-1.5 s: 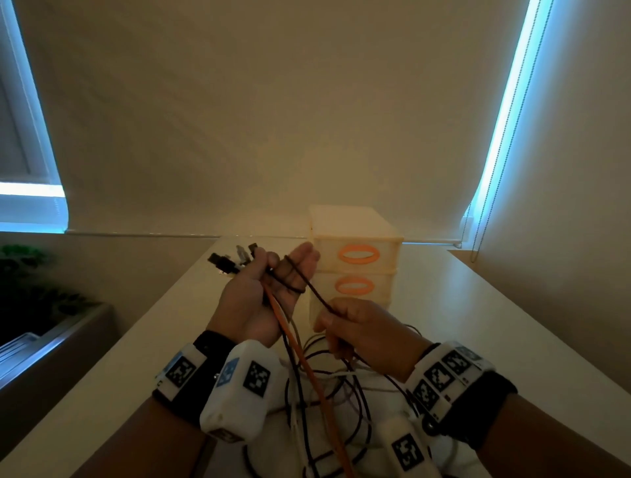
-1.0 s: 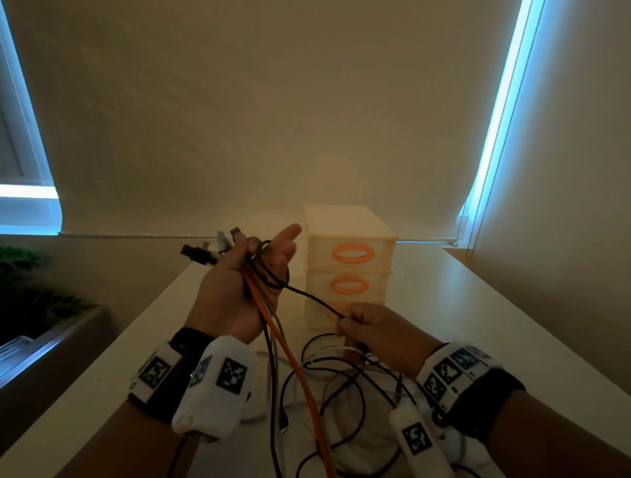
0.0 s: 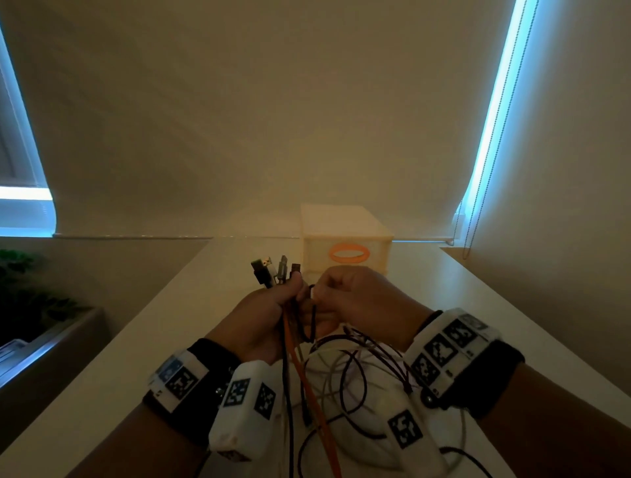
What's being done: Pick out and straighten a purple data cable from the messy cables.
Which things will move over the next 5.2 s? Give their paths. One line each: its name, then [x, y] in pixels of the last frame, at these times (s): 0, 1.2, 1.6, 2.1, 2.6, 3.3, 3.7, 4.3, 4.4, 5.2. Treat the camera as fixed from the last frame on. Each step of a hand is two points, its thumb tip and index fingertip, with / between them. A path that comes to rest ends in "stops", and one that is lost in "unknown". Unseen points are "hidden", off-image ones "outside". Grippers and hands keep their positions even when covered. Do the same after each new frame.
bundle of orange, black and grey cables: [288, 330] [252, 314] [248, 315] [256, 315] [270, 326] [279, 328] [263, 307] [255, 303] [255, 301] [261, 311]
thick black cable: [313, 310] [297, 306] [297, 304] [305, 316] [327, 293] [323, 277] [309, 282] [297, 312] [296, 316] [301, 300]
thin black cable: [350, 379] [329, 391] [327, 384] [330, 375] [327, 392] [334, 387] [317, 395] [308, 402] [308, 402] [327, 386]
tangle of white and purple cables: [350, 404] [344, 396] [342, 389] [335, 370] [352, 404] [358, 394] [351, 405] [346, 412] [346, 412] [347, 401]
left hand: [300, 272]/[305, 300] [257, 230]/[272, 249] [252, 228]/[268, 246] [265, 237]/[271, 261] [301, 268]/[298, 304] [306, 267]/[316, 294] [245, 233]/[263, 258] [232, 230]/[249, 253] [237, 231]/[250, 254] [244, 241]/[255, 260]
right hand: [316, 288]/[317, 303] [326, 303]/[326, 314] [331, 298]/[329, 310] [332, 277]/[332, 297] [320, 263]/[330, 329] [330, 256]/[334, 335] [298, 298]/[323, 371] [296, 337]/[309, 374] [306, 346]/[311, 356] [314, 308]/[331, 313]

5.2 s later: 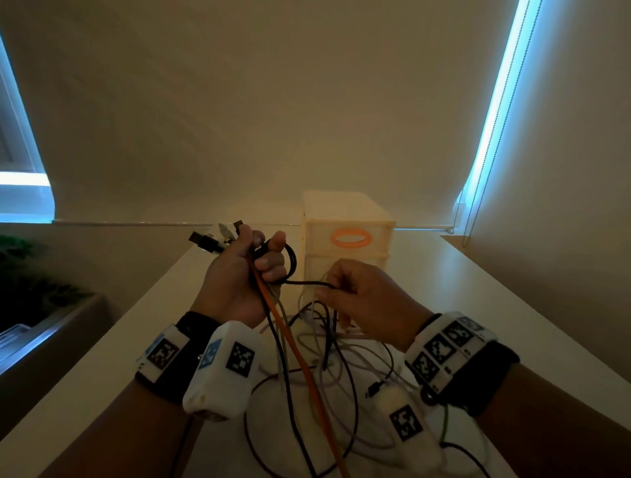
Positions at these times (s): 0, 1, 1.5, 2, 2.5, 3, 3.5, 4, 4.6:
bundle of orange, black and grey cables: [264, 294] [253, 298] [251, 296] [250, 301] stops
thick black cable: [304, 283] [310, 272] [311, 276] [309, 282] [313, 306] [310, 322] [302, 331] [303, 330] [307, 286]
thin black cable: [330, 365] [325, 353] [325, 347] [322, 353] [328, 367] stops
tangle of white and purple cables: [350, 379] [339, 363] [334, 367] [335, 378] [350, 384] [361, 388] stops
left hand: [247, 224]/[258, 243] [228, 223]/[240, 241] [228, 225]/[239, 241] [226, 229]/[236, 245] [227, 228]/[238, 244] [226, 229]/[238, 245] stops
right hand: [317, 291]/[334, 295] [349, 271]/[347, 293] [348, 288]/[344, 322] [349, 308]/[332, 304] [359, 292]/[348, 295] [361, 315]/[342, 296] [360, 334]/[337, 317] [363, 325]/[342, 310] [354, 290]/[334, 292]

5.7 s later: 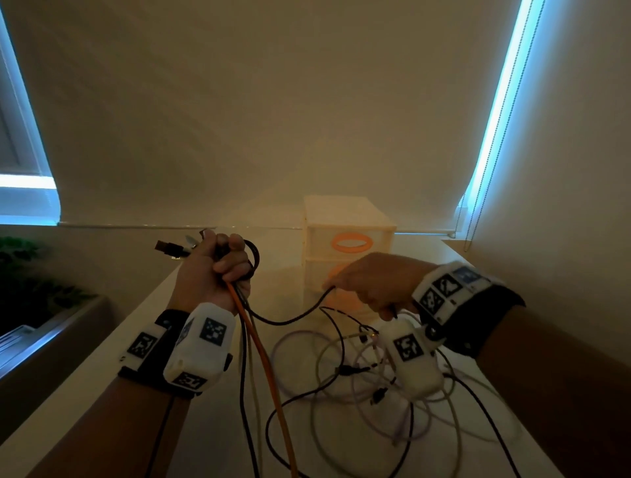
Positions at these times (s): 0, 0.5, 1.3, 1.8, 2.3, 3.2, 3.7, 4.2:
bundle of orange, black and grey cables: [240, 306] [244, 307] [238, 309] [257, 312] [268, 306] [277, 303] [268, 295] [280, 305]
thick black cable: [301, 315] [299, 249] [317, 276] [324, 337] [281, 326] [299, 285] [289, 264] [314, 285]
left hand: [212, 229]/[224, 241] [216, 231]/[228, 245] [208, 235]/[219, 247] [228, 231]/[243, 245] [239, 236]/[257, 251] [285, 236]/[293, 264] [255, 223]/[271, 246] [289, 240]/[294, 269]
right hand: [333, 277]/[333, 292] [347, 216]/[338, 212] [375, 255]/[383, 293] [379, 289]/[338, 268] [272, 345]/[282, 351] [336, 246]/[347, 265] [295, 315]/[303, 333] [365, 263]/[364, 282]

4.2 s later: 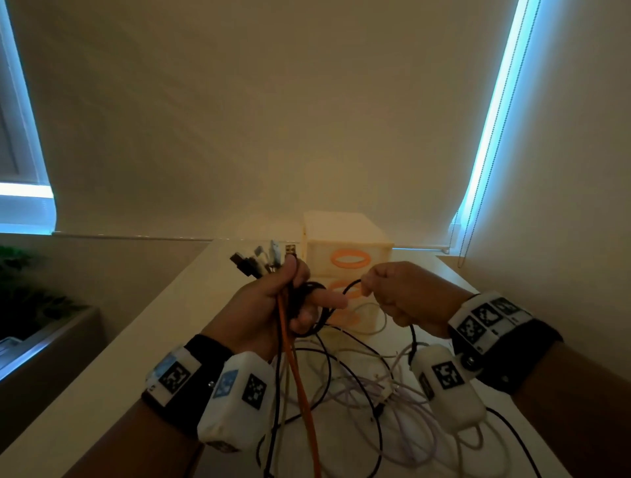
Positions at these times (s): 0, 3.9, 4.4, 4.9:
bundle of orange, black and grey cables: [282, 320] [272, 316] [281, 307] hidden
thick black cable: [315, 301] [313, 339] [287, 307] hidden
left hand: [292, 256]/[297, 284] [254, 242]/[271, 266] [278, 248]/[287, 276] unknown

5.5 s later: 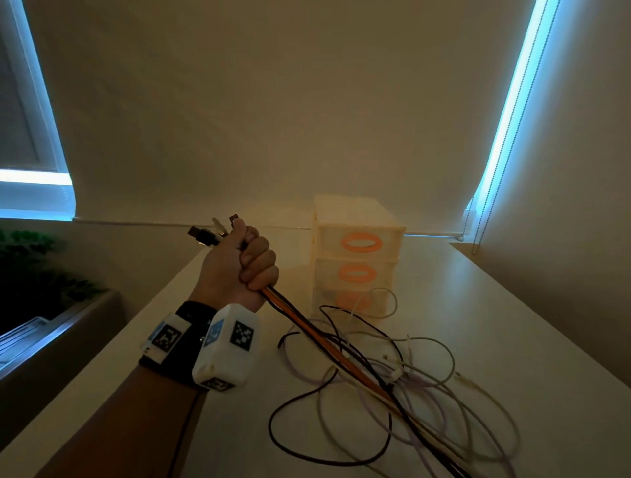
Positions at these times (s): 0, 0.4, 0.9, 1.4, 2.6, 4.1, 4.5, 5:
bundle of orange, black and grey cables: hidden hidden hidden hidden [271, 324] [312, 326] [302, 309] [286, 307]
thin black cable: [330, 379] [330, 379] [330, 379] [330, 379] [337, 338] [339, 338] [327, 288] [308, 299]

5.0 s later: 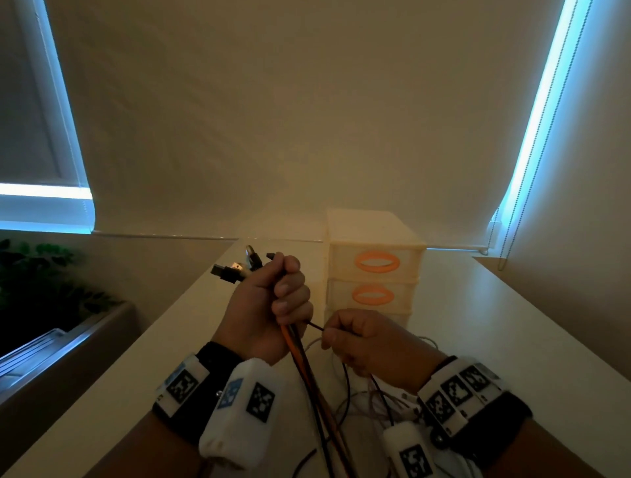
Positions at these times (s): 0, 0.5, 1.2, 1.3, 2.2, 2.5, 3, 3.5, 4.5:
bundle of orange, black and grey cables: [292, 337] [290, 334] [296, 330] [293, 326] [297, 342] [286, 319] [284, 332] [292, 328] [293, 342]
thin black cable: [317, 327] [338, 294] [311, 299] [305, 284] [328, 307] [305, 287] [317, 294] [306, 285] [317, 299]
left hand: [288, 255]/[300, 269] [315, 272]/[313, 306] [294, 257]/[327, 261] [288, 254]/[320, 253] [325, 291]/[353, 307] [275, 251]/[310, 249] [320, 276]/[356, 291] [287, 257]/[317, 259] [318, 284]/[345, 304]
right hand: [324, 333]/[324, 347] [340, 278]/[350, 295] [313, 282]/[306, 295] [311, 300]/[305, 319] [331, 284]/[348, 309] [324, 336]/[325, 361] [336, 306]/[342, 329] [314, 282]/[310, 303] [332, 257]/[340, 284]

